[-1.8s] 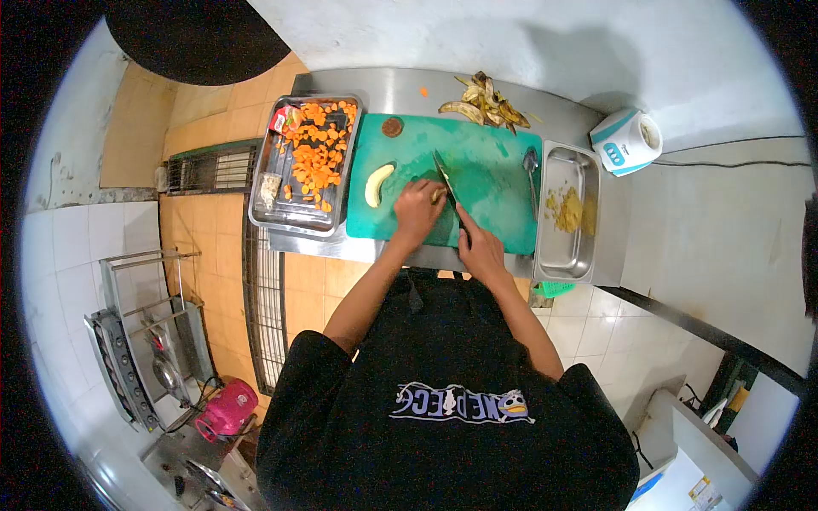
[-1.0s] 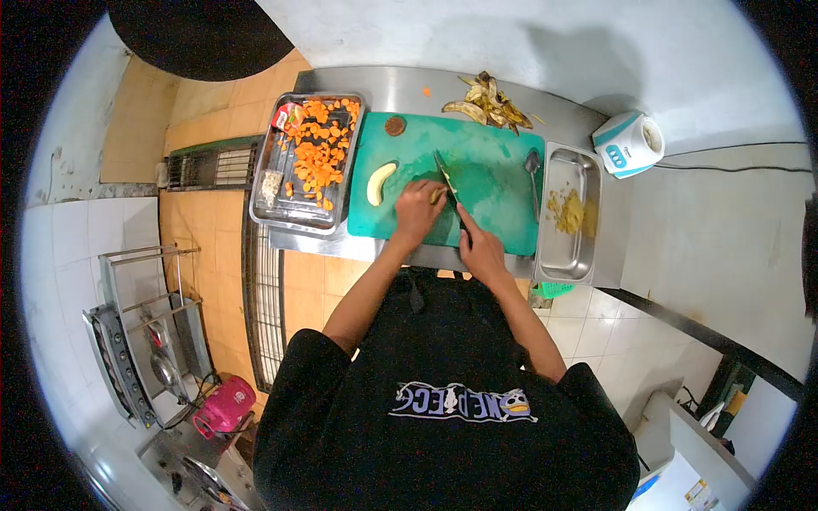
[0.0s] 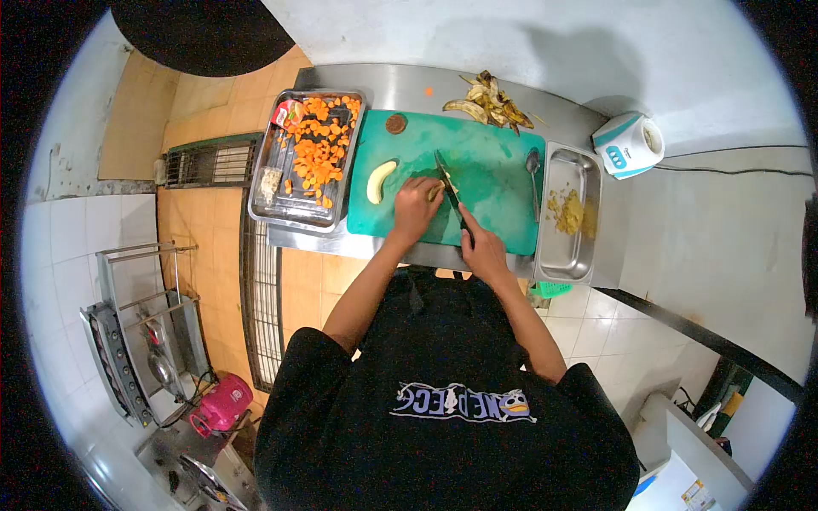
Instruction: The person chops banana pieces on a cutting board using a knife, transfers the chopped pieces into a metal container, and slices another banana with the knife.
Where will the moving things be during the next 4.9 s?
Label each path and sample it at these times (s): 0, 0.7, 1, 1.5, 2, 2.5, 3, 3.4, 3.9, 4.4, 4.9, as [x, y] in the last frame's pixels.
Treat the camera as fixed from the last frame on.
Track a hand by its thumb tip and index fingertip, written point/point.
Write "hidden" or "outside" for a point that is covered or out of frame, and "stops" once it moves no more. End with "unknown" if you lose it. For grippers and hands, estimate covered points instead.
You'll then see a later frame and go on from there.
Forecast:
kitchen knife with black handle: [454, 195] [452, 182] [453, 188] [456, 187] [450, 181] stops
right hand: [462, 233]/[462, 202] [460, 216]/[462, 182] [462, 227]/[462, 194] [463, 227]/[464, 195] [456, 222]/[458, 189] stops

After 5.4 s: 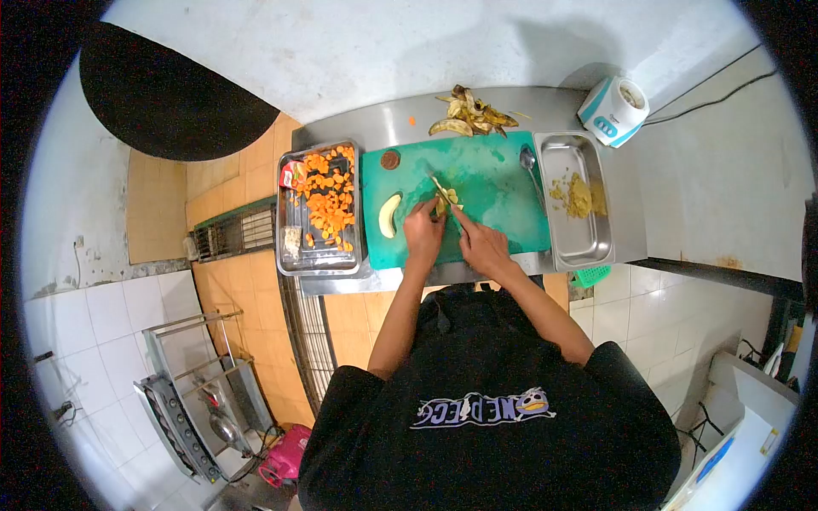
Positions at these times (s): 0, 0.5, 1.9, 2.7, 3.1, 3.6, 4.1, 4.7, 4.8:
kitchen knife with black handle: [447, 202] [447, 199] [451, 206] [452, 213] [453, 217] [454, 223] [453, 223] [452, 218] [447, 215]
right hand: [463, 235]/[456, 203] [462, 236]/[454, 205] [468, 241]/[460, 210] [469, 248]/[460, 216] [472, 253]/[462, 222] [473, 261]/[465, 230] [473, 259]/[462, 228] [472, 254]/[463, 222] [466, 251]/[458, 220]

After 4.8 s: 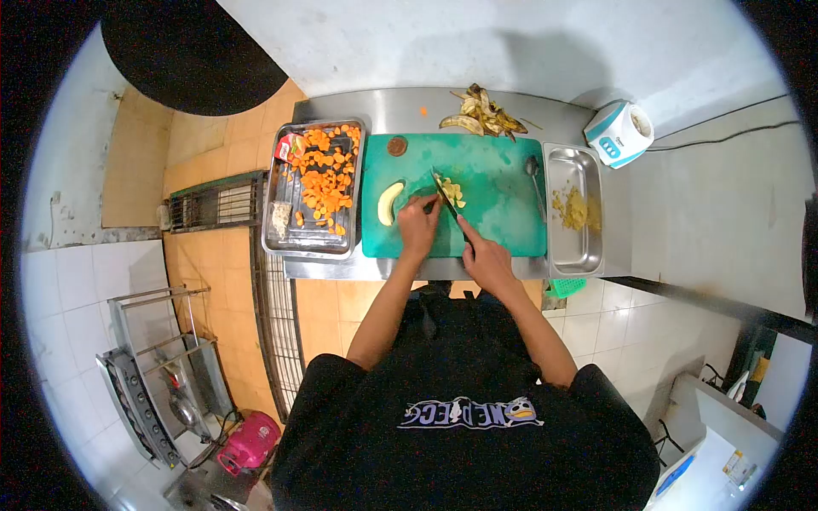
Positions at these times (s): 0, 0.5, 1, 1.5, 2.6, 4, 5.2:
kitchen knife with black handle: [452, 210] [454, 210] [454, 213] [459, 223] [462, 219] [465, 215] [464, 228]

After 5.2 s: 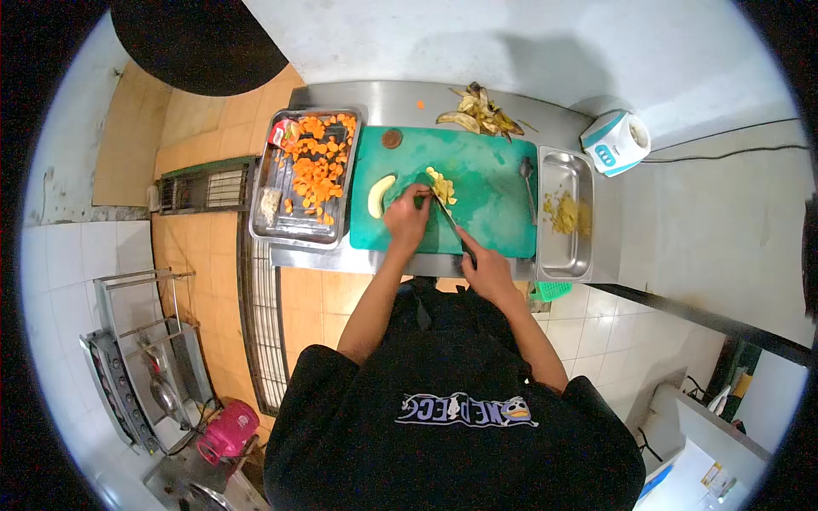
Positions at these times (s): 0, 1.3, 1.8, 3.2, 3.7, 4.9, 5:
kitchen knife with black handle: [454, 225] [454, 223] [473, 215] [478, 210] [471, 209] [469, 221] [458, 219]
left hand: [427, 197]/[422, 189] [425, 196]/[420, 187] [478, 252]/[483, 218] [450, 196]/[447, 190] [453, 206]/[450, 173] [414, 176]/[435, 163] [391, 172]/[428, 165]
right hand: [465, 258]/[459, 228] [466, 257]/[462, 227] [494, 259]/[481, 232] [487, 247]/[492, 223] [480, 246]/[482, 224] [484, 257]/[490, 228] [473, 260]/[477, 229]

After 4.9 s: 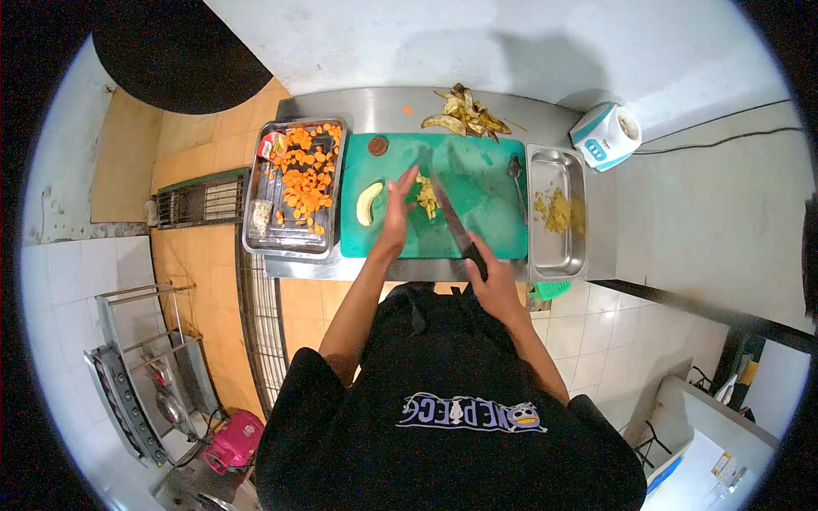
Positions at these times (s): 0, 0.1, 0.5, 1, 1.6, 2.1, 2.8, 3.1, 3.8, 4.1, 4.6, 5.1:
kitchen knife with black handle: [455, 225] [445, 224] [439, 236] [455, 226] [461, 221] [462, 222] [457, 219] [453, 219] [448, 207] [454, 210] [450, 211] [450, 199]
left hand: [398, 183]/[420, 168] [375, 180]/[413, 171] [360, 193]/[419, 184] [365, 186]/[405, 187] unknown
right hand: [472, 261]/[477, 231] [461, 264]/[465, 233] [458, 268]/[457, 238] [468, 262]/[469, 232] [469, 259]/[468, 230] [474, 255]/[478, 224] [469, 254]/[471, 226] [461, 254]/[465, 223] [462, 244]/[458, 214] [471, 246]/[465, 218] [464, 242]/[459, 214] [460, 238]/[459, 205]

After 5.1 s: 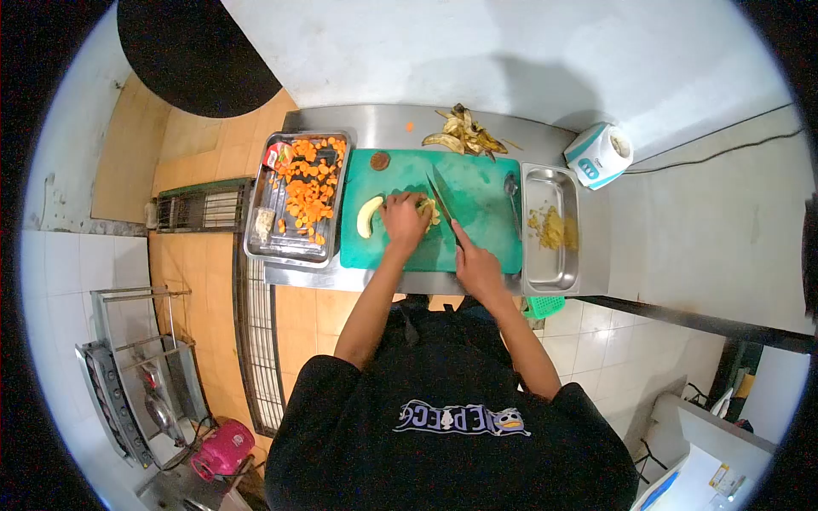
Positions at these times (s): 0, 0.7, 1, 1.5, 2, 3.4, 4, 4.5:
kitchen knife with black handle: [447, 213] [442, 213] [445, 215] [445, 223] [448, 230] [448, 234] [449, 230] [445, 221]
right hand: [457, 252]/[456, 220] [454, 249]/[450, 220] [456, 252]/[453, 222] [461, 266]/[455, 231] [462, 268]/[457, 232] [462, 279]/[458, 243] [462, 275]/[455, 238] [459, 271]/[452, 235]

